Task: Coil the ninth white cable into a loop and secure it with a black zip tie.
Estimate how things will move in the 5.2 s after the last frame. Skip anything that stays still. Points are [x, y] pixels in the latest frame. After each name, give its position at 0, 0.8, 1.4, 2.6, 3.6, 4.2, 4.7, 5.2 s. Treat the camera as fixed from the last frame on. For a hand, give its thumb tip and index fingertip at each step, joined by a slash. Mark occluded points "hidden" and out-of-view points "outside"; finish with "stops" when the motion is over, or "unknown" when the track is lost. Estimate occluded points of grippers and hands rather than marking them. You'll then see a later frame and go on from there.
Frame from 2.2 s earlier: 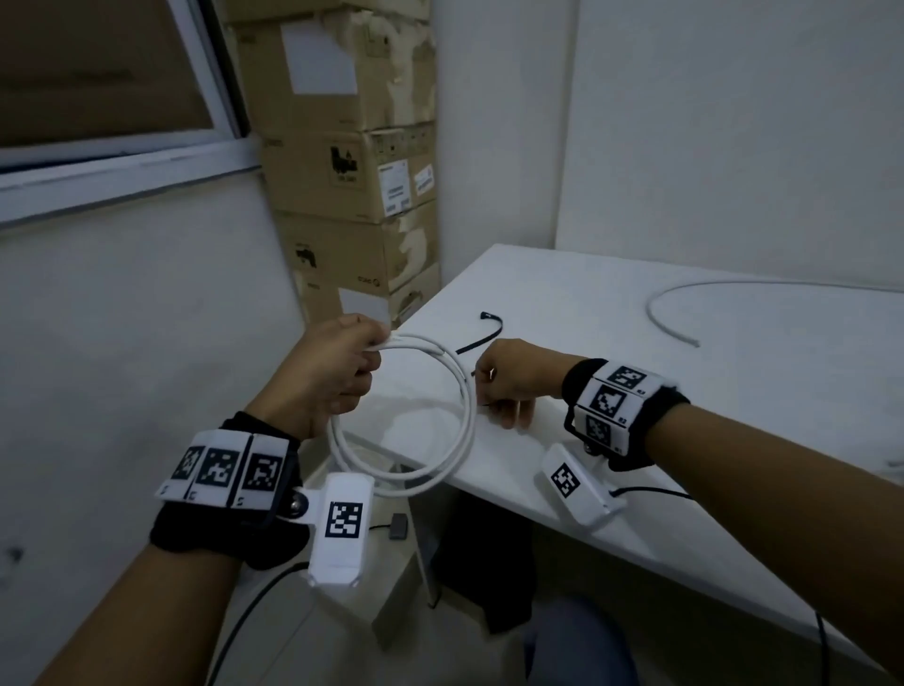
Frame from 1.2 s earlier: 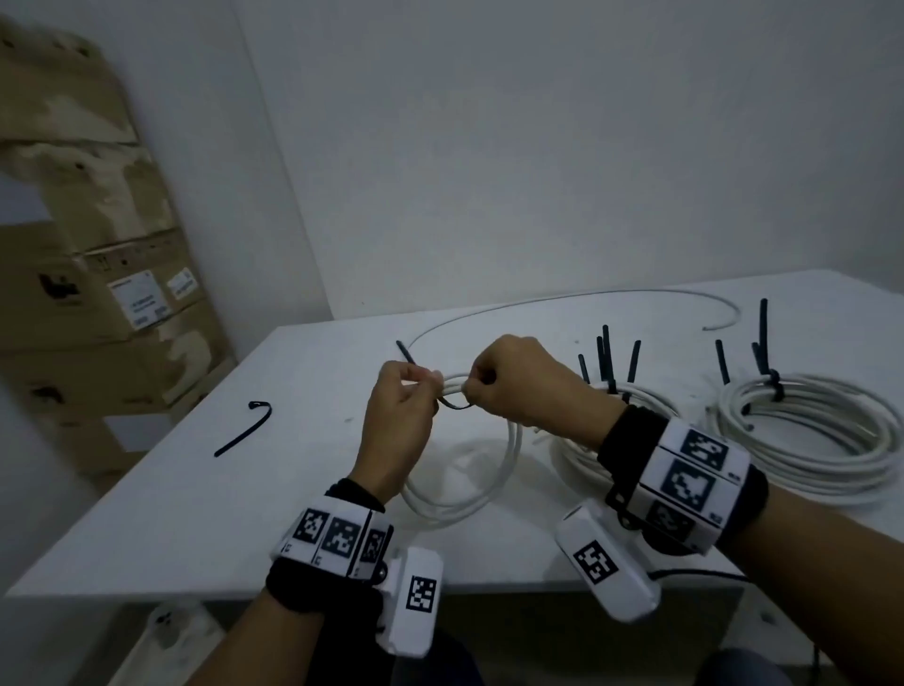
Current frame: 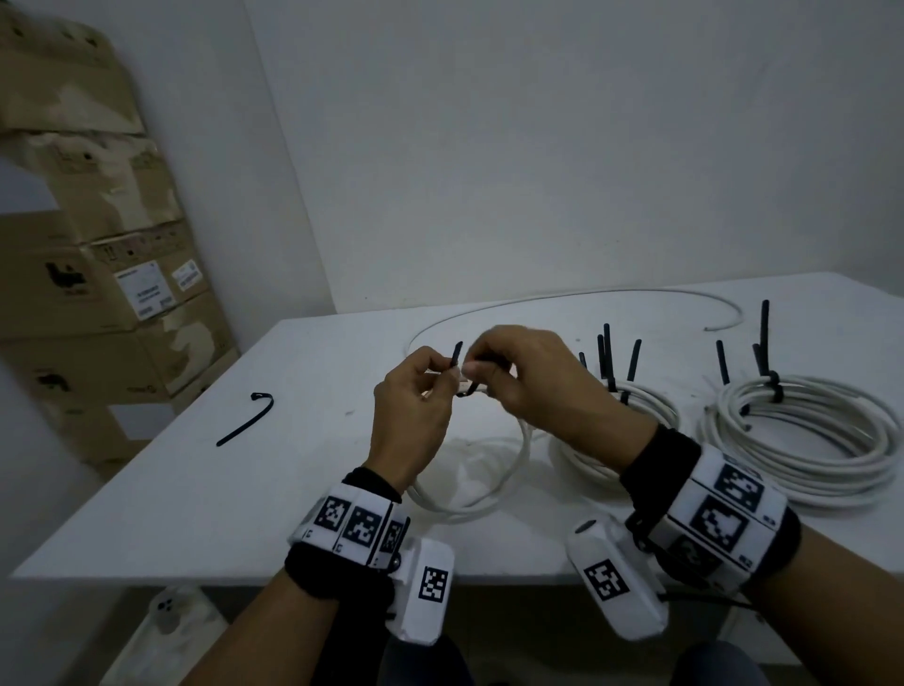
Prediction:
small coiled white cable: [468, 446] [473, 445] [472, 445] [464, 424] [467, 432] [486, 445] [483, 415] [482, 421]
black zip tie: [459, 376] [481, 389] [478, 393] [475, 363] [493, 376] [494, 376] [494, 292] [452, 321]
left hand: [454, 365]/[455, 379] [459, 369]/[465, 378] [463, 365]/[466, 374] [453, 329]/[456, 342] [461, 343]/[467, 350] [484, 324]/[482, 342] [487, 335]/[484, 343] [448, 316]/[455, 338]
right hand: [463, 362]/[467, 372] [481, 350]/[485, 352] [484, 351]/[485, 354] [491, 317]/[493, 325] [500, 324]/[495, 329] [485, 313]/[494, 325] [485, 223]/[507, 250] [437, 315]/[440, 311]

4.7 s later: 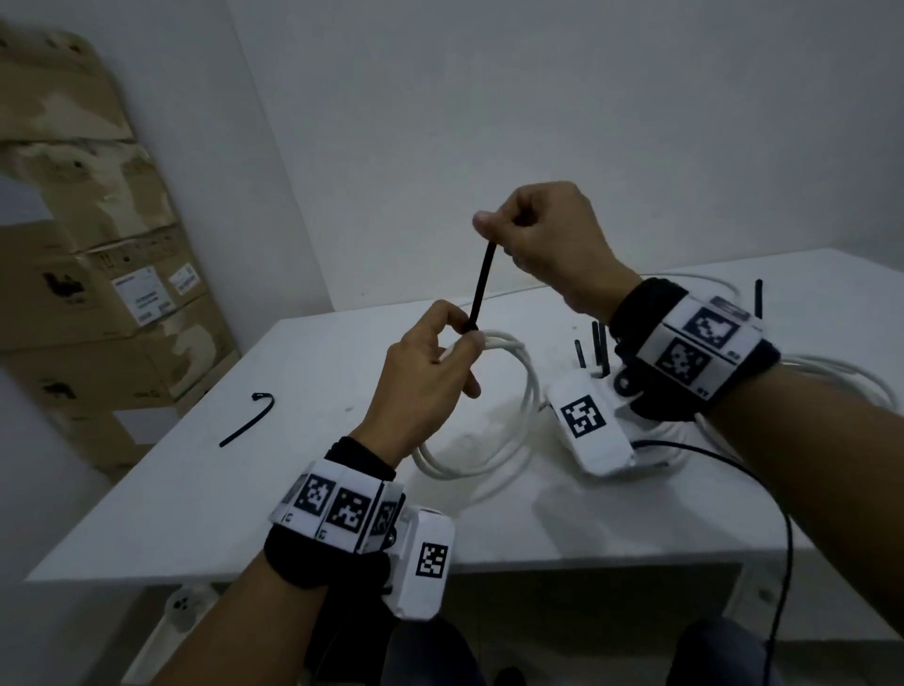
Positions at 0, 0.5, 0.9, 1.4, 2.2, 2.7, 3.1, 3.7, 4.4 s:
small coiled white cable: [476, 406] [475, 412] [492, 422] [480, 375] [492, 371] [483, 405] [483, 409] [451, 401] [462, 403]
black zip tie: [482, 283] [441, 313] [462, 287] [453, 244] [477, 242] [428, 287] [420, 296] [388, 282] [370, 313]
left hand: [477, 327]/[474, 334] [437, 309]/[446, 331] [470, 324]/[459, 345] [432, 290]/[450, 314] [428, 346]/[452, 330] [464, 308]/[467, 325] [457, 312]/[467, 327] [422, 291]/[426, 308] [419, 327]/[425, 343]
right hand: [470, 215]/[493, 240] [426, 308]/[429, 305] [448, 270]/[474, 292] [518, 295]/[501, 305] [533, 285]/[518, 324] [487, 327]/[492, 319] [485, 319]/[497, 326] [494, 340]/[514, 347] [504, 339]/[502, 339]

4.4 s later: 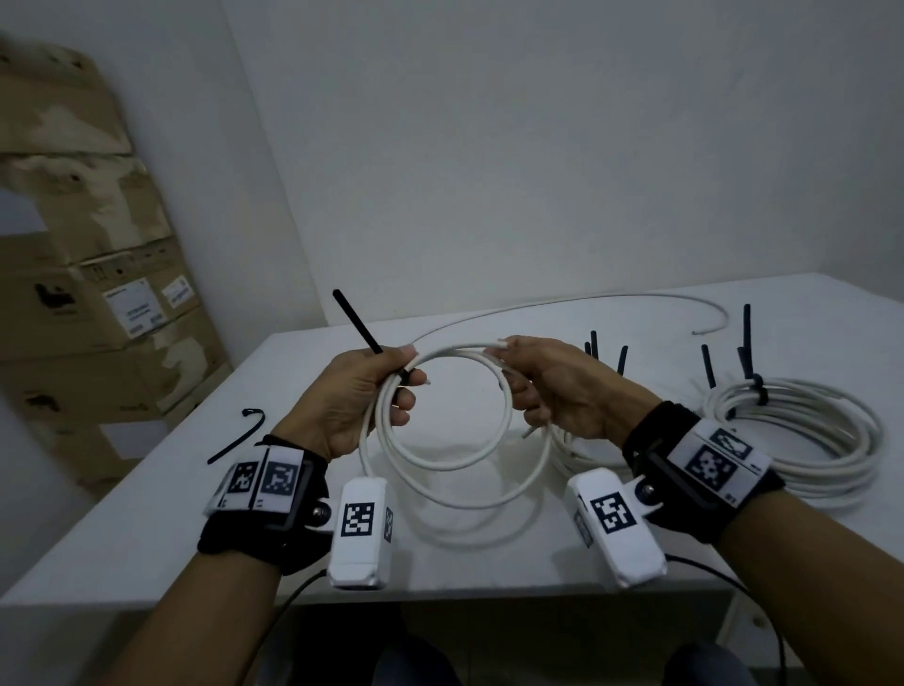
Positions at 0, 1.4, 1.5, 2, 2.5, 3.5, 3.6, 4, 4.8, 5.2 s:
small coiled white cable: [455, 424] [459, 438] [455, 433] [454, 461] [455, 454] [441, 472] [441, 473] [435, 466] [412, 482] [397, 479]
black zip tie: [364, 332] [414, 334] [425, 331] [437, 381] [453, 399] [419, 436] [421, 439] [444, 428] [389, 398] [365, 421]
left hand: [413, 347]/[419, 363] [448, 352]/[453, 372] [438, 351]/[452, 366] [429, 401]/[446, 387] [421, 378]/[442, 389] [432, 384]/[427, 412] [427, 383]/[426, 412] [421, 381]/[435, 381] [387, 390]/[388, 416] [364, 373]/[381, 407]
right hand: [498, 360]/[495, 361] [459, 358]/[468, 379] [459, 368]/[463, 382] [455, 394]/[457, 403] [459, 379]/[464, 389] [418, 412]/[441, 393] [420, 409]/[441, 398] [425, 385]/[429, 388] [400, 423]/[407, 427] [394, 428]/[407, 427]

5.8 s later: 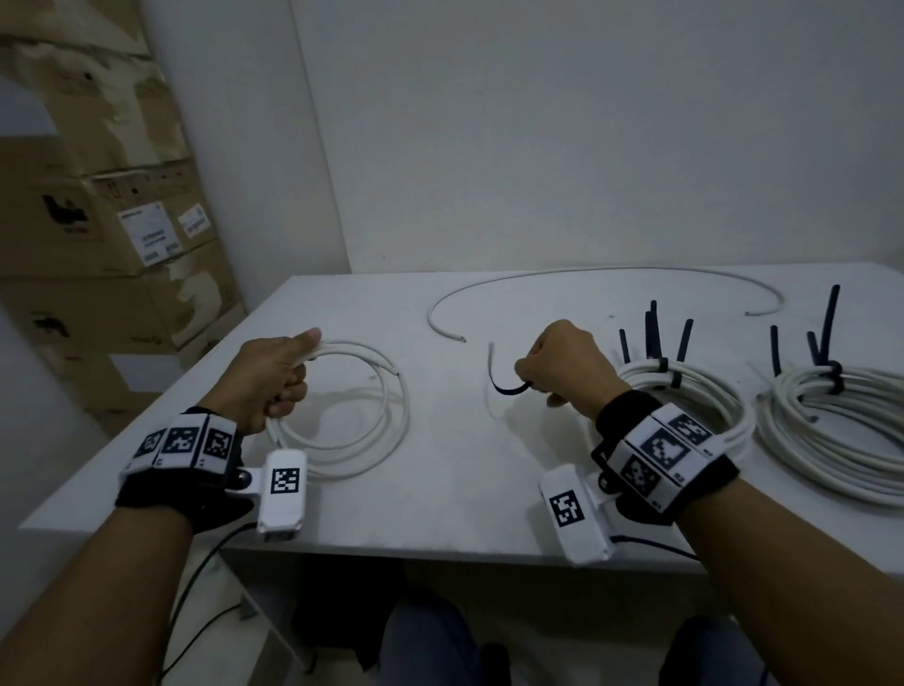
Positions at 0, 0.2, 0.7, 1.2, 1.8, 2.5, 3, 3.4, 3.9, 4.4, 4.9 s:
small coiled white cable: [339, 409] [357, 399] [433, 389] [465, 371] [492, 328] [511, 340] [444, 305] [441, 287] [433, 284] [453, 276] [445, 297]
black zip tie: [497, 386] [526, 403] stops
left hand: [320, 327]/[305, 356] [345, 311]/[325, 339] [342, 296]/[355, 320] [404, 303]/[431, 286] [399, 265]/[418, 283] [457, 278]/[482, 274] [331, 228]/[350, 251] [316, 226]/[342, 252] [318, 222]/[350, 240] [363, 222]/[404, 244] [358, 242]/[393, 265]
right hand: [531, 369]/[531, 371] [460, 358]/[475, 340] [459, 324]/[466, 328] [436, 285]/[436, 306] [543, 214]/[523, 242] [551, 223]/[534, 229] [514, 308]/[511, 322] [545, 286]/[526, 278] [502, 345]/[513, 344] [461, 339]/[480, 352] [550, 299]/[499, 319]

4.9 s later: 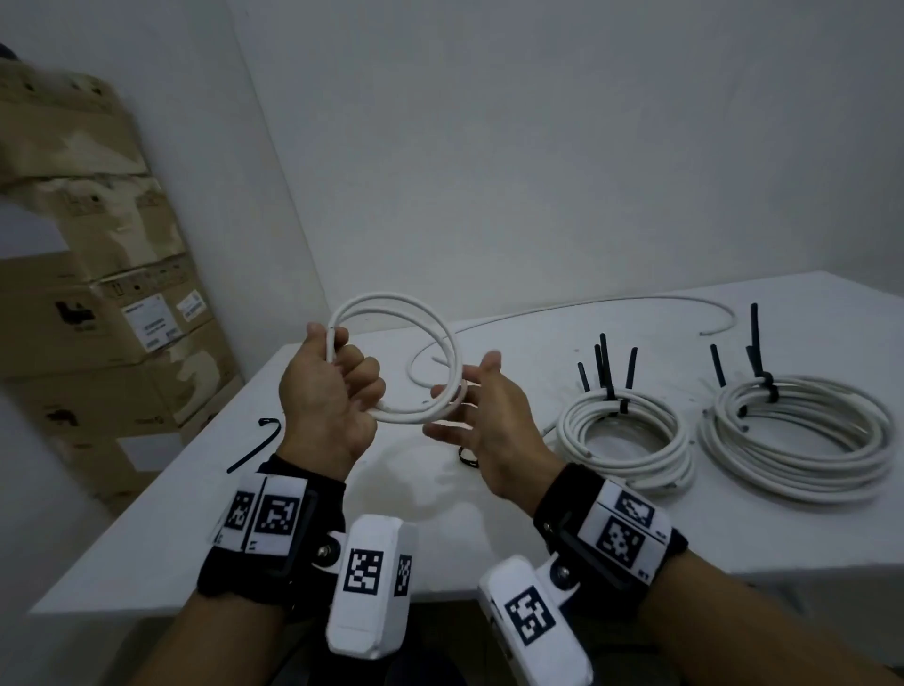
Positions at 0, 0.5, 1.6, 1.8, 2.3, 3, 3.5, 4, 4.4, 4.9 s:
small coiled white cable: [394, 358] [390, 370] [421, 445] [426, 446] [412, 428] [366, 424] [413, 419] [440, 438] [448, 418] [455, 413]
black zip tie: [465, 457] [465, 457] [465, 457] [465, 457] [465, 457] [429, 438] [409, 470] [425, 370] [438, 359] [478, 361]
left hand: [315, 321]/[344, 338] [316, 310]/[347, 336] [359, 291]/[413, 378] [387, 288]/[415, 365] [366, 358]/[389, 391] [343, 354]/[357, 386] [412, 345]/[418, 379] [434, 366]/[438, 380] [429, 342]/[446, 353] [447, 343]/[458, 317]
right hand: [486, 349]/[446, 371] [444, 351]/[425, 361] [390, 355]/[390, 382] [402, 360]/[421, 387] [436, 351]/[429, 385] [481, 439]/[473, 447] [454, 466]/[452, 473] [469, 375]/[461, 381] [470, 357]/[452, 351] [491, 320]/[474, 313]

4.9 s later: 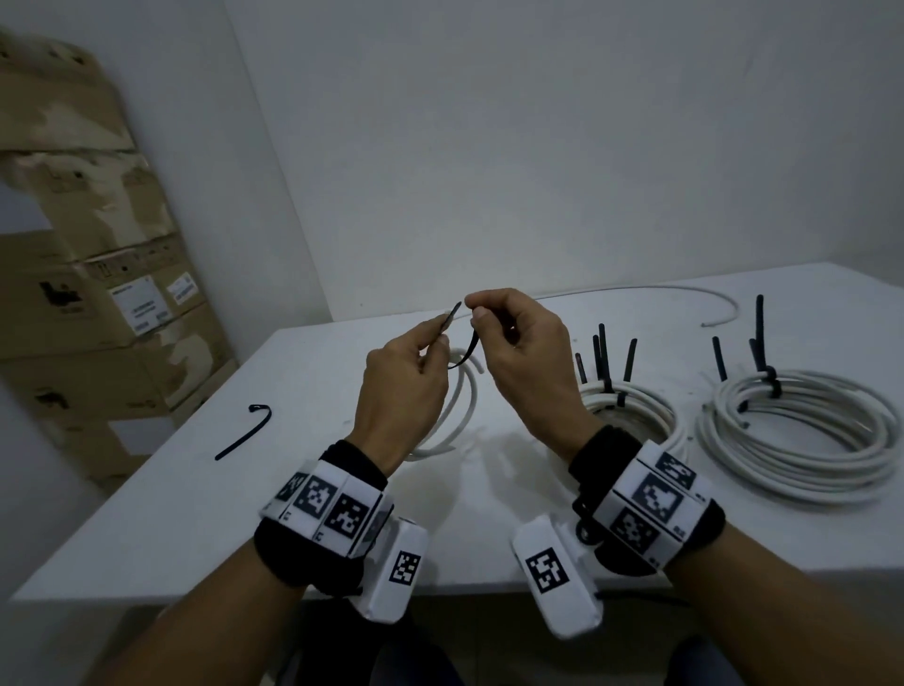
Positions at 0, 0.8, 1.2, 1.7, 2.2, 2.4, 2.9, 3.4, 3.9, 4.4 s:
small coiled white cable: [445, 405] [437, 409] [447, 416] [459, 426] [473, 436] [470, 431] [487, 424] [502, 438] [478, 407] [492, 385]
black zip tie: [460, 355] [481, 366] [485, 371] [490, 387] [484, 379] [500, 316] [499, 294] [514, 309] [481, 273] [468, 263]
left hand: [438, 332]/[450, 304] [445, 348]/[462, 337] [444, 352]/[460, 353] [458, 361]/[473, 365] [488, 336]/[496, 347] [478, 345]/[480, 364] [488, 333]/[494, 352] [497, 353]/[487, 365] [471, 314]/[462, 326] [477, 309]/[446, 320]
right hand: [483, 309]/[467, 300] [489, 328]/[486, 322] [493, 331]/[489, 328] [483, 351]/[474, 351] [477, 327]/[488, 334] [500, 265]/[518, 284] [473, 301]/[479, 318] [491, 297]/[498, 325] [519, 345]/[513, 362] [537, 324]/[519, 333]

